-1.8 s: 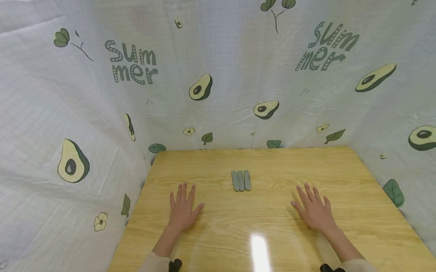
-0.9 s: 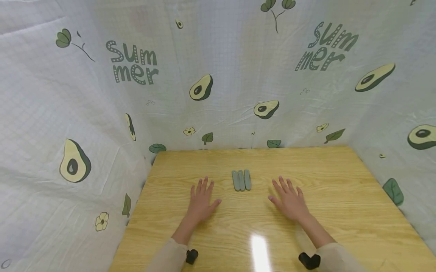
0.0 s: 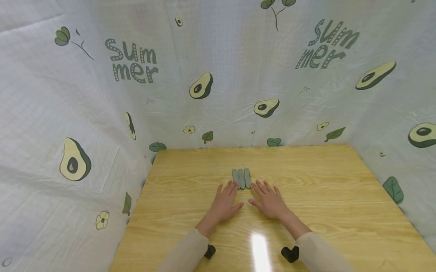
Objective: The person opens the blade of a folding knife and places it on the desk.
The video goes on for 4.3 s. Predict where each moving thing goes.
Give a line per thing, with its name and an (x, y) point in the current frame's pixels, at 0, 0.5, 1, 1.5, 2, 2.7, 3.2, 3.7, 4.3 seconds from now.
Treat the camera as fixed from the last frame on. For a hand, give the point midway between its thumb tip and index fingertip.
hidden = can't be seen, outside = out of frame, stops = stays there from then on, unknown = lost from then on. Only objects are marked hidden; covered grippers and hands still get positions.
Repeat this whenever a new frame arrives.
gray-green folding knife: (247, 178) (247, 178) (248, 178) (248, 182) (248, 191) (245, 198) (248, 197) (247, 200) (245, 200)
right hand: (253, 194) (251, 194) (251, 195) (249, 200) (248, 199) (251, 209) (257, 199) (256, 202) (253, 203)

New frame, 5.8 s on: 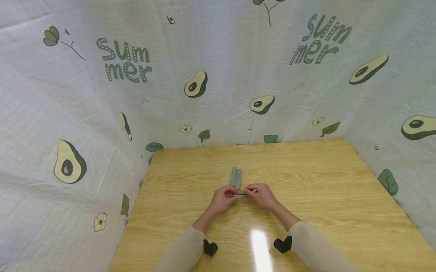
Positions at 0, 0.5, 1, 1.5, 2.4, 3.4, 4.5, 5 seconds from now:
gray-green folding knife: (242, 194) (244, 198) (249, 202) (248, 198) (246, 194) stops
left hand: (241, 199) (242, 201) (241, 203) (235, 200) (228, 197) (226, 193) (234, 184) (236, 184)
right hand: (244, 194) (241, 195) (250, 191) (265, 191) (268, 192) (265, 190) (249, 178) (242, 181)

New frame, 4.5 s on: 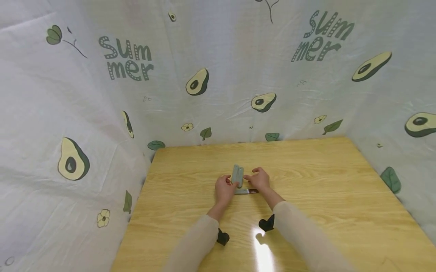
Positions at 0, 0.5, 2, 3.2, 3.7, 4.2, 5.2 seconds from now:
gray-green folding knife: (240, 177) (240, 176) (239, 175) (243, 171) (245, 175) (246, 180) (243, 189)
left hand: (236, 181) (238, 182) (241, 184) (242, 180) (240, 181) (239, 181) (241, 191)
right hand: (250, 176) (244, 179) (245, 179) (245, 172) (245, 174) (246, 182) (244, 190)

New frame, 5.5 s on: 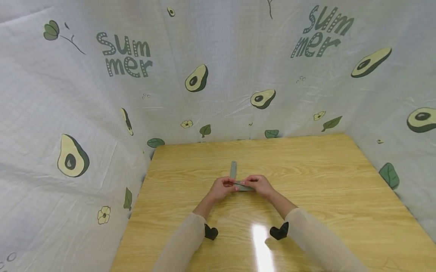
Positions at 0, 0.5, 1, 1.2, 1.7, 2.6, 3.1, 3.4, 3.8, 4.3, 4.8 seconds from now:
left hand: (240, 188) (242, 192) (240, 191) (238, 191) (231, 189) (230, 192) (227, 192) (225, 192) (227, 191) (227, 190) (222, 177)
right hand: (244, 185) (242, 189) (243, 183) (249, 179) (264, 181) (267, 187) (269, 188) (268, 188) (269, 188) (269, 186) (269, 164)

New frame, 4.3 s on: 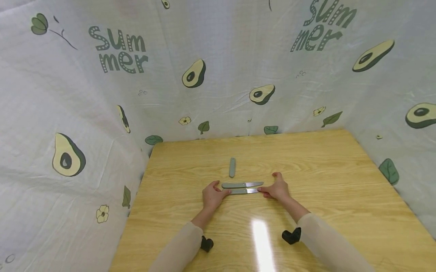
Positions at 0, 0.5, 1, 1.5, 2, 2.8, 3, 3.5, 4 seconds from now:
gray-green folding knife: (232, 167) (232, 167) (232, 167) (232, 167) (237, 166) (240, 168) (240, 167) (239, 172) (239, 175)
left hand: (226, 188) (221, 174) (228, 169) (232, 171) (234, 169) (236, 171) (233, 169) (232, 170) (235, 173)
right hand: (268, 183) (268, 161) (246, 164) (241, 168) (245, 163) (245, 164) (245, 166) (245, 173) (245, 176)

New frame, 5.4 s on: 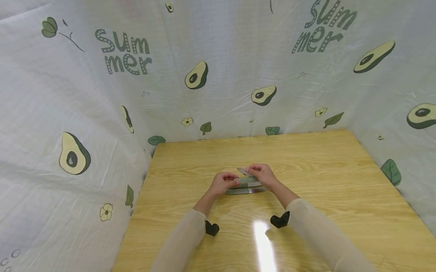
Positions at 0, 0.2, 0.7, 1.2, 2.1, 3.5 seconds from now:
left hand: (241, 182) (241, 184) (241, 187) (233, 181) (229, 175) (227, 177)
right hand: (247, 172) (244, 173) (247, 176) (266, 174) stops

